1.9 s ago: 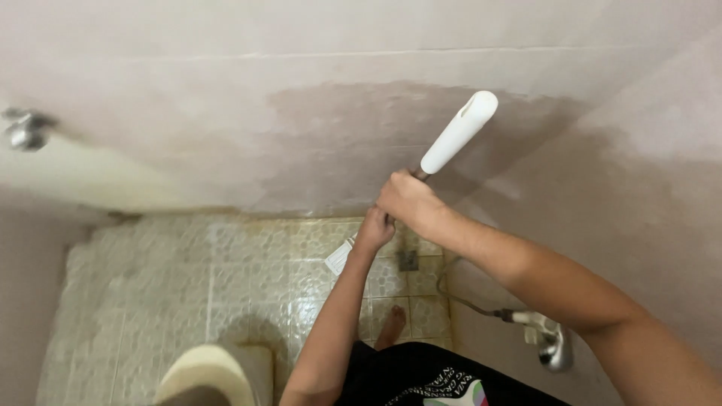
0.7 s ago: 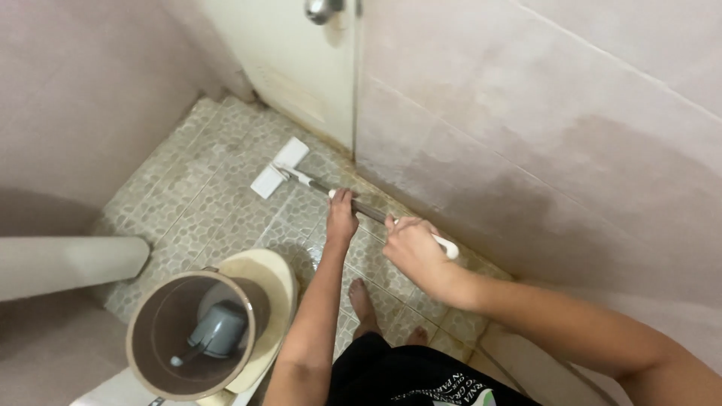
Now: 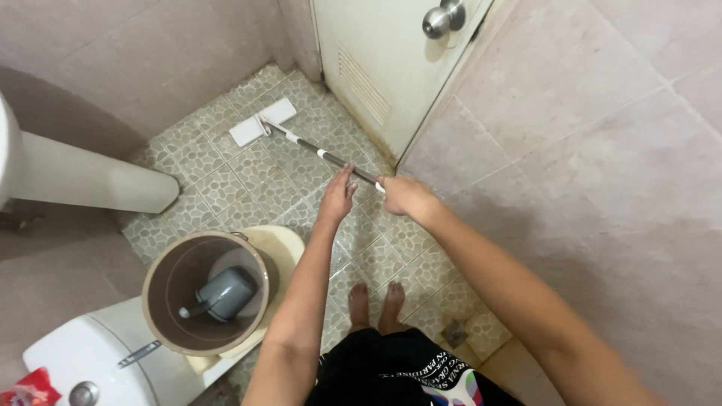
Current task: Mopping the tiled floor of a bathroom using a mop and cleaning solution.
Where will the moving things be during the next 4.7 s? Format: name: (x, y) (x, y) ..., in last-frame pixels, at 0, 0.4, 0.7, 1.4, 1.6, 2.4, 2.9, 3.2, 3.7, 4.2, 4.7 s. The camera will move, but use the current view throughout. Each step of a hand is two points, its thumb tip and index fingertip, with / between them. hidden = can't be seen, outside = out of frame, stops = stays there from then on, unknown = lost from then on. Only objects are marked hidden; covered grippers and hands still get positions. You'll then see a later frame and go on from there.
white flat mop with metal handle: (329, 158) (354, 146) (318, 115) (312, 118) (318, 128) (385, 160) (416, 162) (428, 162) (418, 166) (420, 171) (416, 172)
left hand: (355, 185)/(351, 166) (385, 164)/(389, 148) (354, 154)/(352, 128) (325, 129)/(332, 130) (332, 137)/(338, 139) (348, 147)/(354, 146) (345, 157)/(360, 158) (333, 147)/(347, 145) (362, 145)/(362, 146) (362, 148)/(360, 147) (376, 155)/(381, 153)
right hand: (385, 205)/(379, 184) (427, 176)/(424, 176) (380, 144)/(378, 142) (349, 139)/(350, 132) (342, 142)/(348, 134) (351, 146)/(354, 143) (370, 147)/(371, 148) (379, 139)/(377, 140) (370, 145)/(369, 128) (378, 150)/(378, 150) (366, 154)/(367, 150)

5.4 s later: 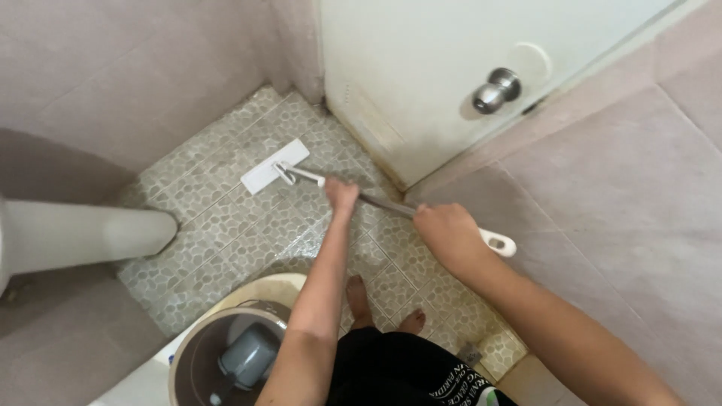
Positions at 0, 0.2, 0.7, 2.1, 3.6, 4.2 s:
white flat mop with metal handle: (370, 200) (316, 176) (286, 183) (220, 115) (197, 149) (250, 126)
left hand: (349, 180)/(343, 175) (346, 168)/(346, 167) (314, 164)/(328, 165) (243, 126)/(231, 118) (216, 157)/(206, 145) (268, 140)/(267, 129)
right hand: (429, 225)/(429, 221) (390, 203)/(386, 191) (355, 185)/(357, 188) (219, 93)/(227, 94) (204, 133)/(210, 136) (253, 108)/(260, 113)

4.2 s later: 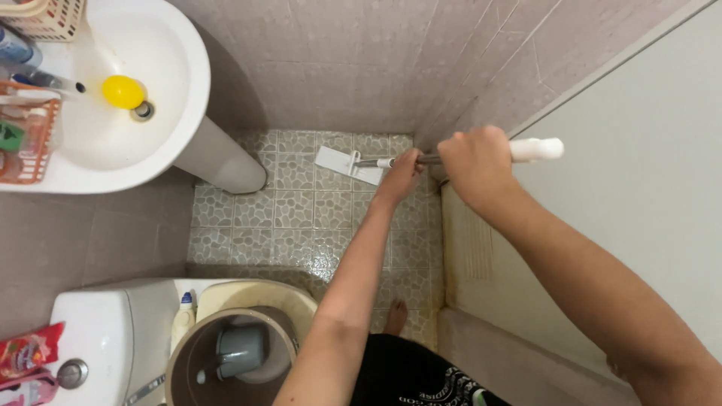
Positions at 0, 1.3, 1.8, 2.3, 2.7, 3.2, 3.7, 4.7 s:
white flat mop with metal handle: (426, 159) (335, 235) (314, 249) (346, 237) (320, 254) (393, 234) (339, 246) (368, 236)
left hand: (417, 170)/(423, 162) (336, 235)/(334, 226) (318, 248)/(319, 234) (346, 240)/(350, 232) (324, 252)/(322, 240) (389, 230)/(390, 222) (338, 244)/(333, 238) (368, 229)/(369, 221)
right hand: (463, 160)/(463, 167) (370, 248)/(372, 239) (341, 264)/(350, 256) (373, 247)/(382, 240) (355, 269)/(358, 263) (438, 242)/(454, 232) (377, 263)/(386, 255) (402, 267)/(418, 253)

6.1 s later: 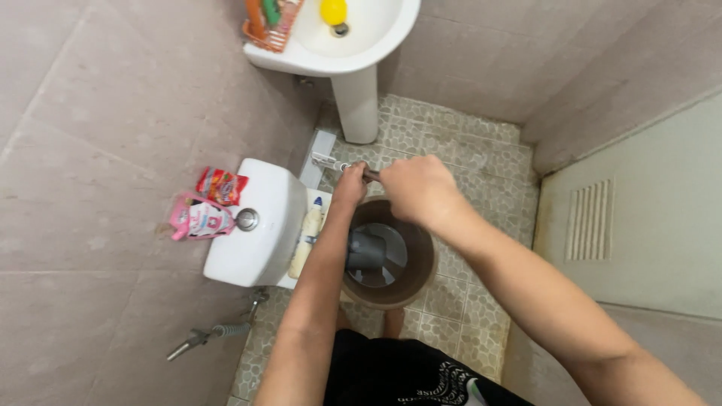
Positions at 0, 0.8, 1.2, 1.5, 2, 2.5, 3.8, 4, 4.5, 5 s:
white flat mop with metal handle: (369, 174) (306, 139) (296, 156) (300, 149) (304, 157) (306, 159) (317, 148) (340, 149) (389, 157) (481, 173)
left hand: (368, 177)/(367, 172) (310, 177)/(307, 151) (311, 155)/(323, 167) (315, 155)/(318, 162) (327, 172)/(330, 177) (325, 171)/(331, 180) (335, 156)/(345, 162) (359, 160)/(349, 138) (396, 163)/(385, 158) (471, 176)/(461, 173)
right hand: (404, 198)/(401, 194) (300, 189)/(297, 192) (287, 218)/(287, 215) (283, 204)/(278, 156) (294, 221)/(292, 212) (303, 220)/(301, 214) (332, 179)/(333, 183) (362, 166)/(369, 169) (432, 152)/(428, 157) (560, 174)/(543, 174)

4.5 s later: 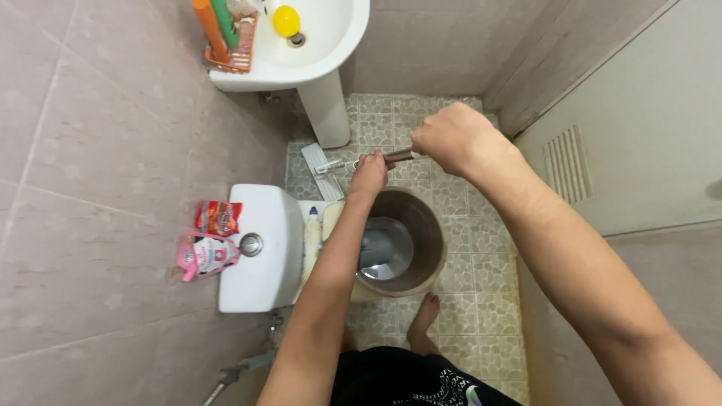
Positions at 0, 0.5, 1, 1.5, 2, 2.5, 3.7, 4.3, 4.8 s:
white flat mop with metal handle: (390, 158) (483, 158) (512, 165) (542, 169) (569, 159) (562, 168) (645, 198) (610, 176) (578, 144)
left hand: (393, 162)/(381, 159) (469, 163)/(458, 161) (509, 184)/(505, 160) (544, 182)/(535, 165) (570, 188)/(570, 173) (566, 200)/(566, 190) (634, 218)/(642, 206) (591, 206)/(603, 190) (570, 161)/(571, 153)
right hand: (441, 146)/(437, 152) (567, 147)/(550, 150) (613, 190)/(603, 190) (650, 210)/(635, 203) (636, 213)/(628, 211) (610, 230)/(607, 220) outside (685, 231)/(680, 224) (684, 166)/(669, 163)

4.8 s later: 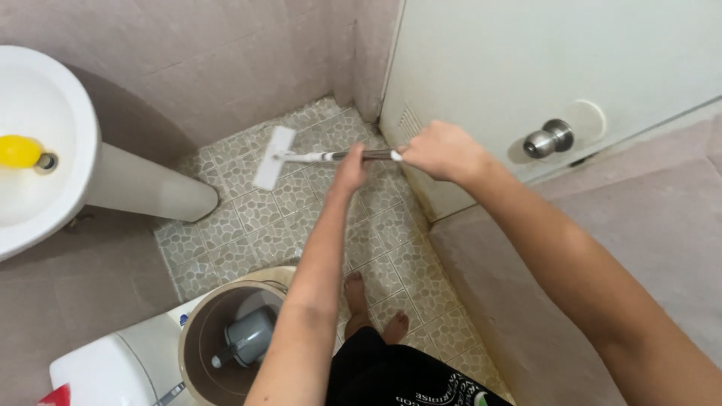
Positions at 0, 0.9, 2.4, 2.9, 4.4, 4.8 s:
white flat mop with metal handle: (342, 156) (389, 140) (392, 139) (313, 206) (310, 188) (315, 203)
left hand: (368, 160)/(364, 152) (399, 150)/(388, 145) (398, 150)/(385, 145) (333, 202)/(329, 195) (333, 193)/(330, 183) (321, 208)/(304, 193)
right hand: (418, 154)/(410, 153) (476, 110)/(448, 112) (457, 86)/(449, 73) (392, 170)/(385, 159) (398, 191)/(394, 185) (370, 224)/(372, 211)

